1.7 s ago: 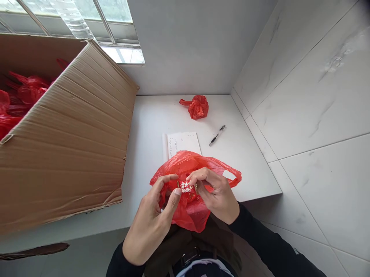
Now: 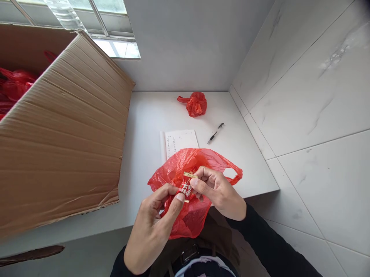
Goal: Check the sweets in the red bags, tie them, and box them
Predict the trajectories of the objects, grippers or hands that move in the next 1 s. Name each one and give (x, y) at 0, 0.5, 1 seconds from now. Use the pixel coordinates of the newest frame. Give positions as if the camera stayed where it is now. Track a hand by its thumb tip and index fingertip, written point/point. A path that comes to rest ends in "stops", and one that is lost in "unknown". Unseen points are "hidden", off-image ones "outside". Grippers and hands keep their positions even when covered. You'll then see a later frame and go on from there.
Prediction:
open red plastic bag of sweets: (186, 190) (179, 194) (177, 194)
small red-wrapped sweet with white lettering: (186, 188) (169, 179) (169, 179)
left hand: (185, 193)/(182, 206) (148, 198)/(147, 191) (147, 197)/(145, 193)
right hand: (192, 180)/(196, 188) (192, 168)/(188, 164) (185, 177)/(182, 180)

